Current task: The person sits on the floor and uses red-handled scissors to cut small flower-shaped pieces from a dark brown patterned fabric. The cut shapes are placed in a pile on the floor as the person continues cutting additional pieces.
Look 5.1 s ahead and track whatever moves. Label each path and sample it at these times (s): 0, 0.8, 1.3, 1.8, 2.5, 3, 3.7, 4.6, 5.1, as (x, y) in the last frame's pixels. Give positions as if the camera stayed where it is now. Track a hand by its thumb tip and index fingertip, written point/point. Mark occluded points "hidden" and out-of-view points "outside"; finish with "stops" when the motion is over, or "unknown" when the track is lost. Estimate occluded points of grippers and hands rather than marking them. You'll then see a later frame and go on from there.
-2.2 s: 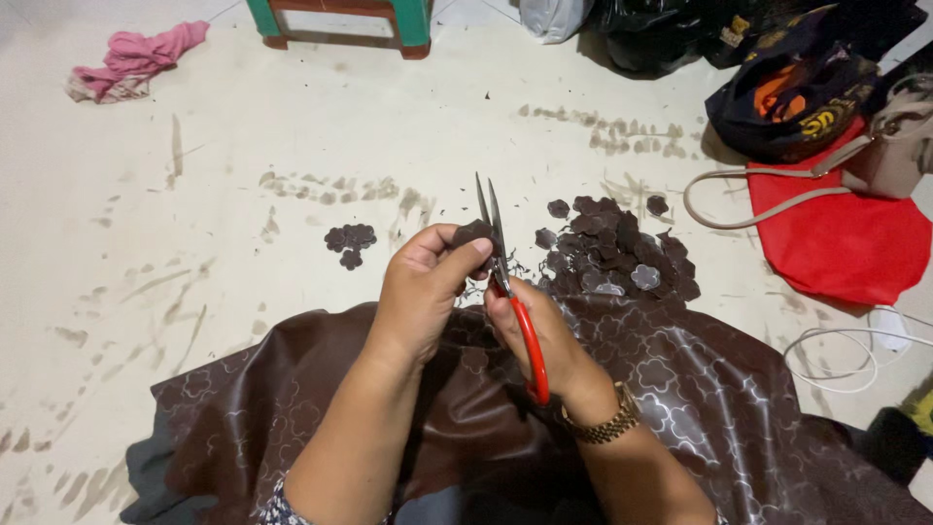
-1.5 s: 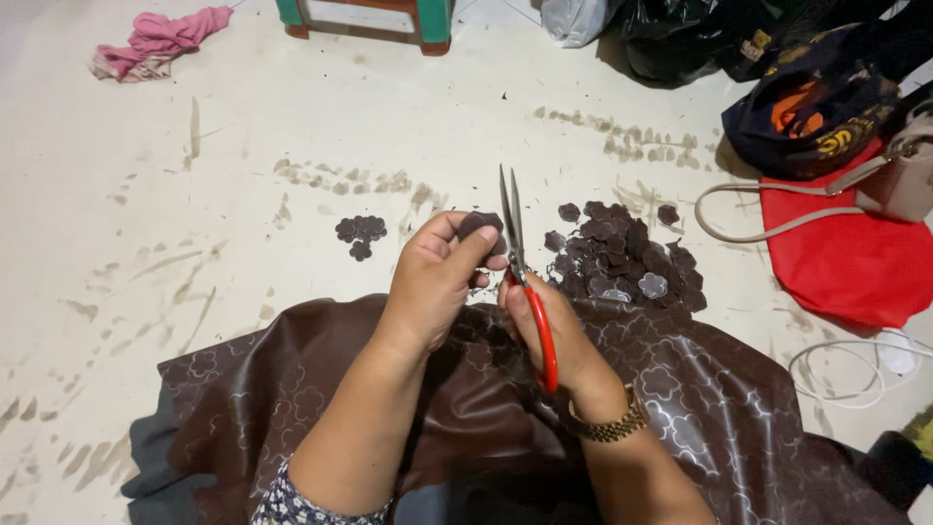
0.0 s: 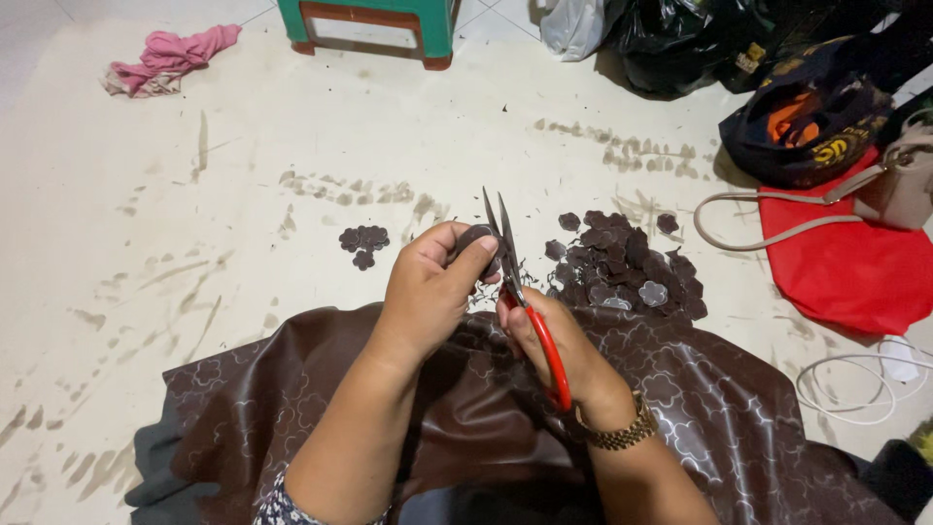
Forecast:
left hand: (489, 240)/(497, 245) (489, 244)/(497, 251) (486, 249)/(488, 249) (489, 253)/(491, 259) (487, 250)/(485, 247) (484, 250)/(482, 246) (484, 252)/(467, 221) (475, 246)/(456, 219) (477, 249)/(456, 221)

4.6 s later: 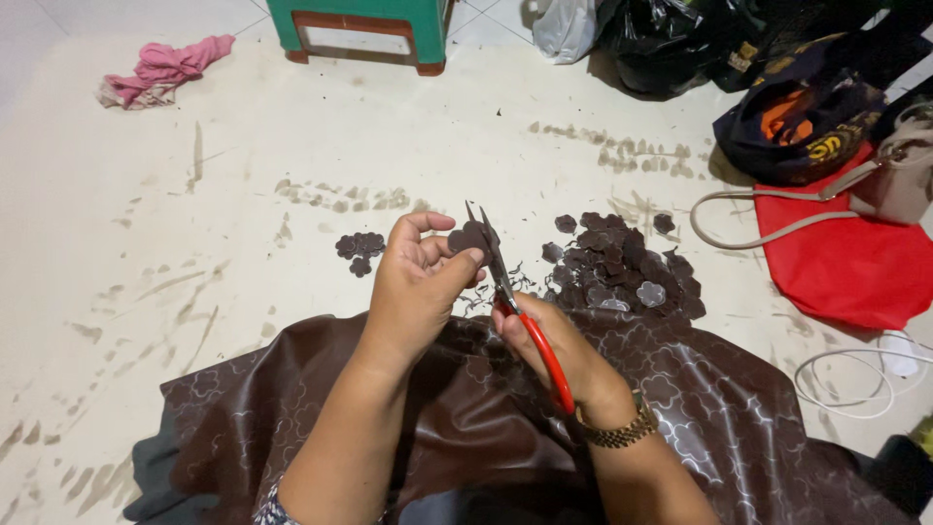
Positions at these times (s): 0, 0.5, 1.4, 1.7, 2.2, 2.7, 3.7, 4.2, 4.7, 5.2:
red-handled scissors: (512, 303) (509, 306) (508, 305) (513, 307) (514, 309) (510, 308) (520, 307) (525, 314) (523, 308) (530, 302)
dark brown flower-shaped fabric piece: (471, 242) (474, 242) (477, 244) (480, 247) (482, 249) (481, 249) (495, 250) (492, 252) (489, 248) (506, 251)
left hand: (471, 251)/(452, 224) (473, 253)/(451, 227) (479, 252)/(454, 230) (480, 250)/(476, 251) (485, 254)/(483, 255) (484, 252)/(484, 252) (497, 251)/(496, 251) (498, 254)/(502, 253) (495, 251)/(497, 247) (507, 249)/(508, 257)
right hand: (507, 318)/(504, 334) (502, 323)/(496, 335) (506, 325)/(499, 335) (511, 331)/(498, 335) (511, 334)/(490, 334) (507, 335)/(499, 332) (512, 335)/(485, 300) (516, 348)/(505, 339) (519, 333)/(506, 336) (530, 322)/(501, 324)

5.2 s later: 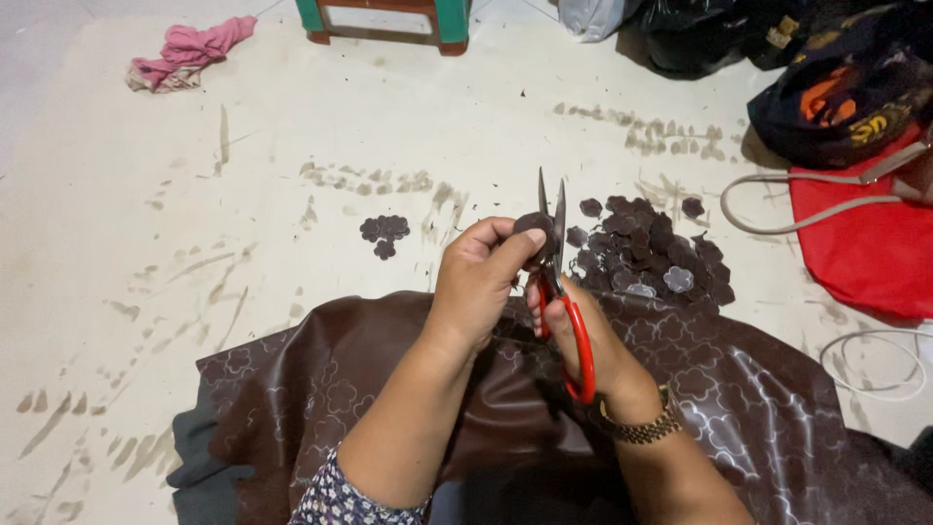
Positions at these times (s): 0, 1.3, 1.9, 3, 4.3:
dark brown flower-shaped fabric piece: (534, 235) (538, 225) (523, 227) (509, 227) (500, 221)
left hand: (534, 233)/(535, 241) (536, 224)/(543, 223) (522, 221)/(529, 225) (519, 226)/(522, 226) (511, 222)/(507, 221)
right hand: (557, 305)/(526, 308) (557, 284)/(537, 307) (546, 291)/(535, 316) (543, 295)/(532, 319) (533, 291)/(535, 321)

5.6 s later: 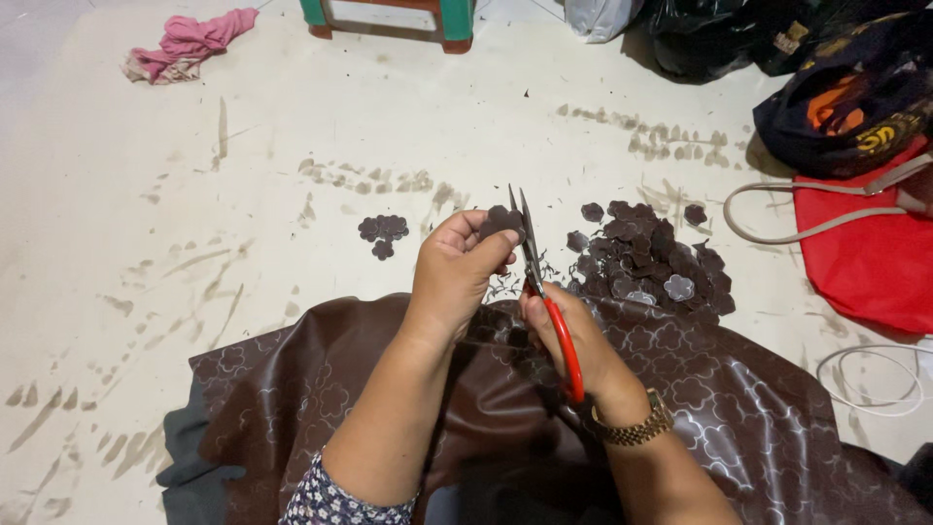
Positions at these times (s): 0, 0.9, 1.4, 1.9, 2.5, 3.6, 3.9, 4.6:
dark brown flower-shaped fabric piece: (501, 225) (507, 229) (502, 224) (509, 225) (500, 226) (504, 228) (506, 227) (520, 229)
left hand: (511, 237)/(505, 222) (514, 239)/(513, 227) (508, 236)/(508, 223) (515, 238)/(505, 214) (501, 236)/(487, 202) (505, 238)/(485, 205) (511, 239)/(490, 204) (518, 231)/(513, 231)

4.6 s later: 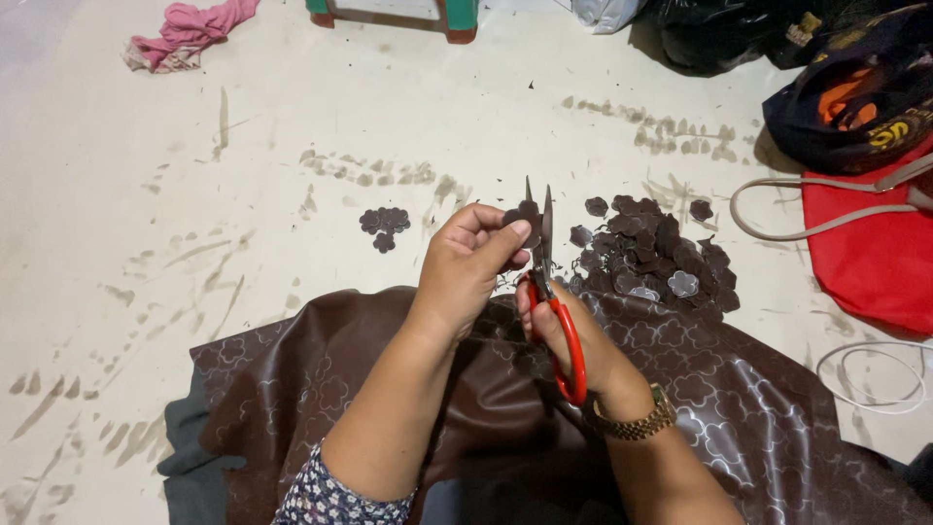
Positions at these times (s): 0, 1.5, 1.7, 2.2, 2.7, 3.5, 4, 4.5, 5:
left hand: (521, 225)/(516, 225) (523, 233)/(516, 230) (526, 237)/(522, 237) (519, 236)/(516, 233) (523, 232)/(520, 230) (522, 238)/(522, 228) (517, 240)/(514, 225) (520, 246)/(514, 231) (531, 239)/(525, 227)
right hand: (540, 307)/(522, 315) (540, 313)/(527, 315) (547, 315)/(520, 311) (545, 322)/(530, 321) (540, 313)/(531, 317) (538, 313)/(532, 310) (538, 320)/(528, 316) (535, 328)/(524, 314) (562, 327)/(526, 316)

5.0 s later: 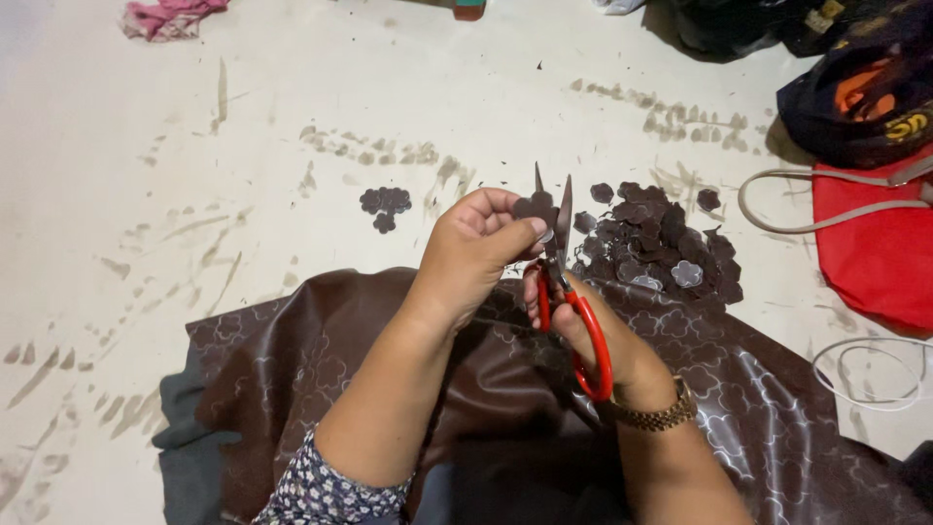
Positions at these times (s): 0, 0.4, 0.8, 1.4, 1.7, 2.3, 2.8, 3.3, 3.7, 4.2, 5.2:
red-handled scissors: (561, 281) (565, 285) (564, 286) (550, 284) (550, 281) (554, 278) (561, 279) (551, 278) (548, 278) (549, 273) (587, 245)
dark brown flower-shaped fabric piece: (535, 214) (538, 218) (535, 219) (519, 218) (520, 215) (526, 221) (539, 232) (538, 238) (533, 240) (531, 237) (493, 228)
left hand: (534, 222)/(528, 209) (544, 228)/(538, 212) (540, 231)/(536, 218) (527, 227)/(518, 216) (524, 223)/(515, 215) (531, 230)/(522, 227) (542, 238)/(539, 240) (537, 234)/(533, 237) (531, 233)/(528, 231) (528, 230)/(530, 227) (497, 219)/(496, 214)
right hand: (563, 312)/(526, 300) (557, 319)/(539, 303) (561, 316)/(539, 307) (544, 314)/(530, 304) (541, 312)/(522, 302) (546, 303)/(526, 276) (555, 305)/(527, 289) (550, 295)/(519, 282) (549, 299)/(522, 300) (556, 287)/(524, 300) (569, 240)/(557, 269)

